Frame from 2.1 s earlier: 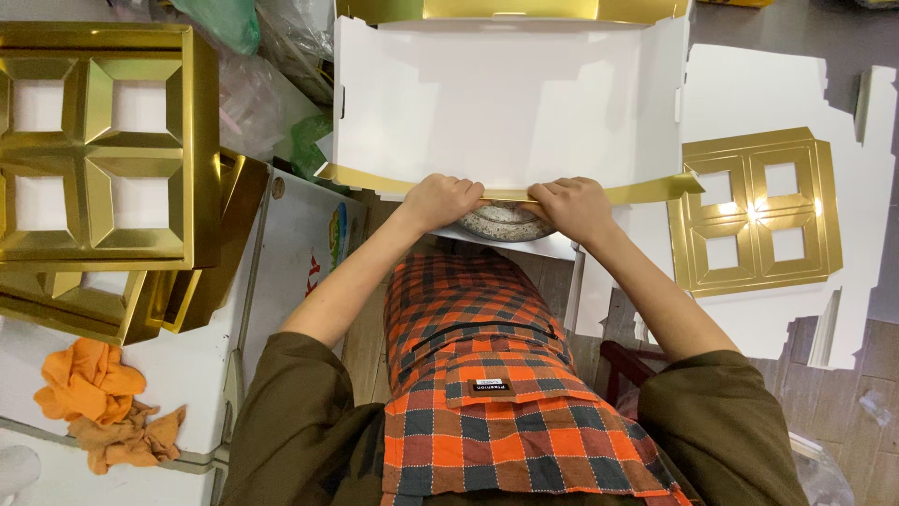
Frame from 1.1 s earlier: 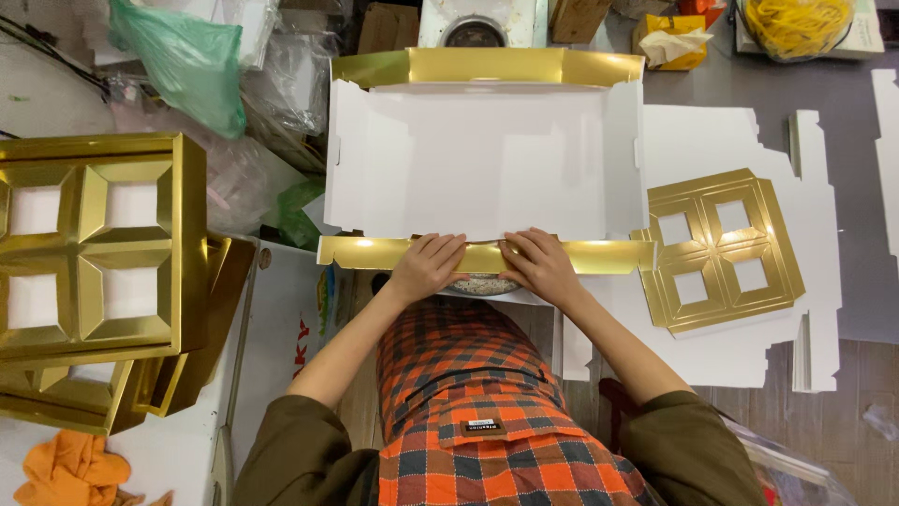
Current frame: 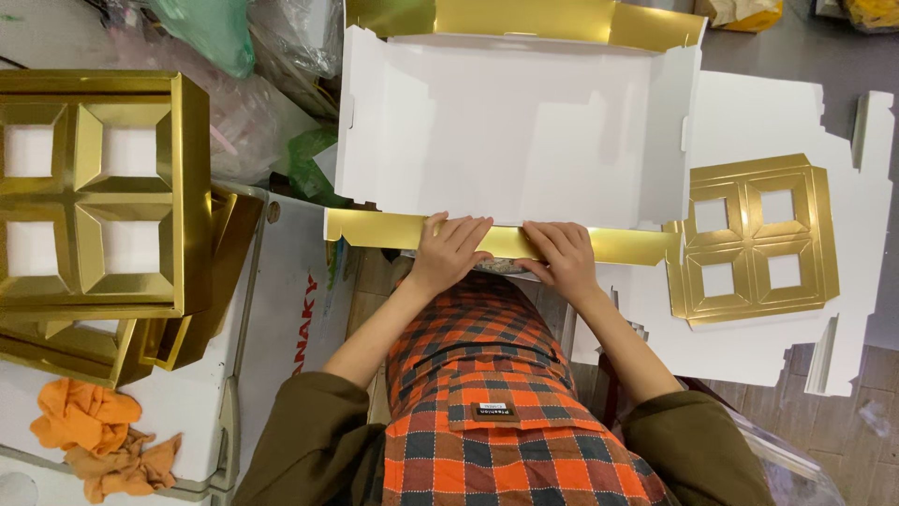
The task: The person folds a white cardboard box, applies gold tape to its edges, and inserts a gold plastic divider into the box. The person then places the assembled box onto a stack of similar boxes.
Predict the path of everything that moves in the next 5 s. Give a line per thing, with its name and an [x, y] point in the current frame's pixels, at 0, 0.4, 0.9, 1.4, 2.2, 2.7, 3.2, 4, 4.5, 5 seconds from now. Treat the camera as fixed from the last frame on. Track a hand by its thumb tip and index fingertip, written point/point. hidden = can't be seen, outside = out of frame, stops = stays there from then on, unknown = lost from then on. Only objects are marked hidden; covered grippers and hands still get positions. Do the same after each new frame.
white and gold cardboard box: [513, 131] [510, 140] [511, 143] [510, 141] [504, 132] [479, 149] [501, 149] [517, 139] [515, 143] [509, 144]
left hand: [490, 253]/[486, 221] [485, 252]/[495, 237] [490, 269]/[488, 246] [448, 258]/[430, 232] [408, 282]/[400, 259] [371, 214]/[324, 165] [381, 236]/[403, 219] [438, 195]/[436, 182] [472, 200]/[513, 166] [467, 203]/[517, 188]
right hand: [514, 259]/[526, 222] [523, 249]/[524, 234] [515, 272]/[524, 239] [522, 263]/[525, 241] [533, 227]/[548, 205] [545, 211]/[571, 164] [607, 278]/[586, 239] [585, 194]/[592, 180] [539, 197]/[540, 195] [529, 213]/[532, 196]

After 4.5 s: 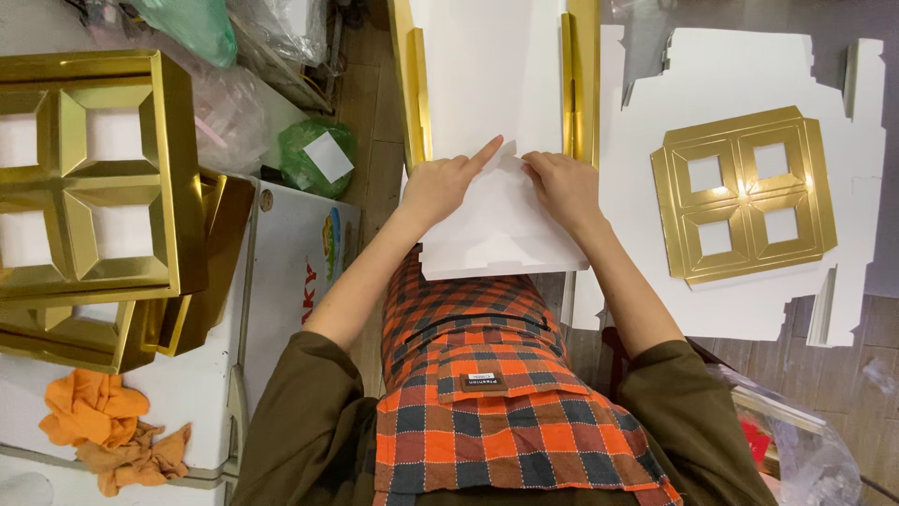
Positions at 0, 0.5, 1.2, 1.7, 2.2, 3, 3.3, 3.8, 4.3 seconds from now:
white and gold cardboard box: [499, 112] [493, 113] [480, 116] [498, 117] [525, 98] [507, 109] [501, 112] [454, 163] [446, 159]
left hand: [460, 174]/[498, 135] [456, 178]/[504, 158] [415, 233]/[406, 217] [412, 200]/[420, 188] [406, 183]/[404, 174] [493, 263]/[502, 203] [532, 250]/[535, 221] [541, 189]/[550, 127] [544, 194]/[553, 145]
right hand: [527, 166]/[528, 164] [517, 182]/[519, 165] [498, 170]/[508, 169] [611, 151]/[616, 145] [604, 219]/[636, 204] [629, 203]/[663, 167] [611, 165]/[655, 141] [581, 138]/[591, 104] [555, 139]/[593, 99]

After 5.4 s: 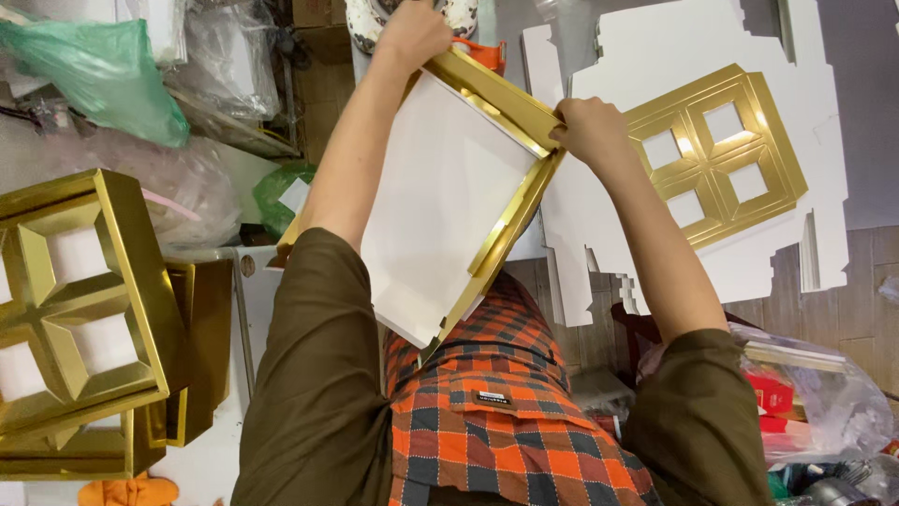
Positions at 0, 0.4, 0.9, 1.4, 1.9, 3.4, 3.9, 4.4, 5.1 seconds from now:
white and gold cardboard box: [435, 197] [437, 197] [452, 213] [451, 213] [441, 213] [465, 183] [454, 192] [437, 180] [443, 171]
left hand: [431, 41]/[427, 44] [376, 66]/[384, 52] [375, 88]/[376, 81] [370, 104]/[390, 82] [367, 81]/[361, 83] [371, 73]/[343, 22] [374, 309]/[381, 281] [368, 254]/[362, 253] [463, 292]/[456, 218]
right hand: [551, 145]/[556, 121] [521, 74]/[516, 63] [513, 86]/[504, 79] [511, 89]/[491, 66] [506, 85]/[495, 68] [522, 39]/outside [590, 259]/[548, 238] [558, 259]/[557, 238] [569, 239]/[554, 220]

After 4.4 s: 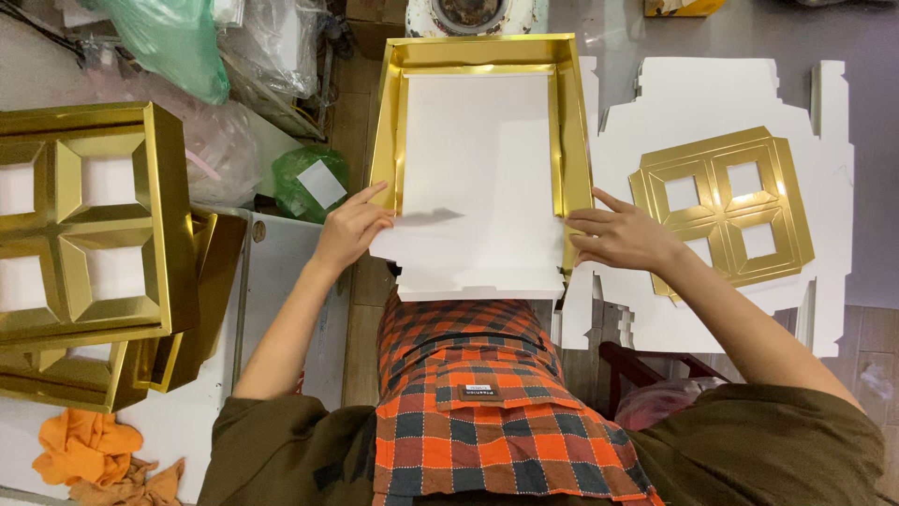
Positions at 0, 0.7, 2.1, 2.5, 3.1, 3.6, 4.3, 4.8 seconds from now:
white and gold cardboard box: [478, 162] [484, 154] [484, 144] [494, 145] [487, 146] [475, 150] [485, 149] [479, 131]
left hand: [396, 220]/[391, 218] [480, 276]/[488, 201] [472, 179]/[470, 180] [472, 187]/[479, 182] [447, 220]/[431, 220] [430, 289]/[402, 252] [396, 223]/[409, 206] [391, 195]/[390, 170]
right hand: [578, 261]/[580, 240] [592, 242]/[582, 222] [496, 183]/[506, 180] [498, 192]/[506, 187] [496, 197]/[500, 189] [495, 197]/[498, 190] [546, 191]/[547, 162] [573, 233]/[588, 208]

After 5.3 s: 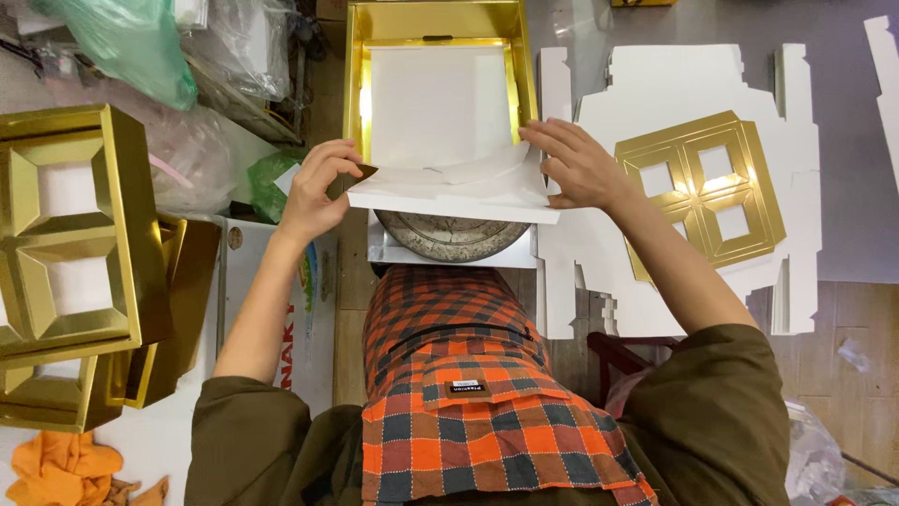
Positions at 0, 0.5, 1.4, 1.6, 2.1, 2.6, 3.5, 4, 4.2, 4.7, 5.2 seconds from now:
white and gold cardboard box: [438, 112] [449, 100] [479, 162] [480, 161] [463, 169] [465, 167] [471, 195] [470, 190] [474, 191] [472, 201] [468, 209]
left hand: [352, 189]/[353, 173] [367, 192]/[347, 154] [509, 230]/[533, 181] [551, 194]/[559, 147] [526, 186]/[534, 149] [495, 144]/[506, 114] [405, 95]/[411, 93] [399, 100]/[402, 93] [410, 93]/[411, 88] [403, 112]/[433, 74] [414, 110]/[428, 91]
right hand: [547, 189]/[555, 166] [529, 175]/[546, 140] [563, 168]/[593, 134] [563, 158]/[591, 125] [524, 163]/[566, 123] [525, 169]/[562, 121] [558, 121]/[551, 113] [554, 113]/[552, 106] [558, 113]/[553, 109] [554, 125]/[549, 115] [548, 139]/[535, 114]

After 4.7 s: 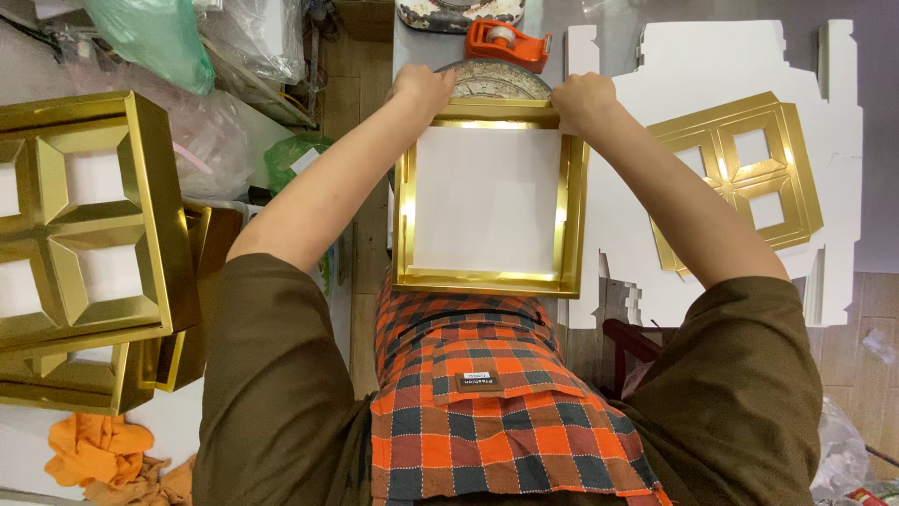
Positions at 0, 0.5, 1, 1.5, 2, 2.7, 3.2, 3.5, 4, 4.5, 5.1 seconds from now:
white and gold cardboard box: [489, 198] [485, 207] [498, 167] [494, 172] [498, 177] [490, 174] [495, 166] [488, 170] [494, 167] [487, 165] [500, 213]
gold four-window divider sheet: [730, 184] [730, 184] [730, 184] [730, 184] [730, 184] [730, 184] [730, 184] [730, 184] [730, 184] [745, 163] [656, 88]
left hand: [418, 107]/[449, 67] [430, 104]/[444, 84] [409, 86]/[385, 61] [400, 114]/[392, 84] [534, 96]/[552, 44] [561, 87]/[557, 75] [522, 43]/[508, 16] [504, 52]/[492, 48] [506, 227]/[515, 163] [510, 213]/[510, 157] [489, 114]/[496, 75]
right hand: [575, 119]/[570, 109] [569, 134]/[556, 108] [607, 87]/[606, 64] [577, 128]/[589, 102] [573, 109]/[577, 69] [570, 114]/[578, 73] [570, 92]/[579, 69] [595, 100]/[597, 86] [661, 228]/[706, 210] [740, 216]/[744, 207] [745, 188]/[771, 154]

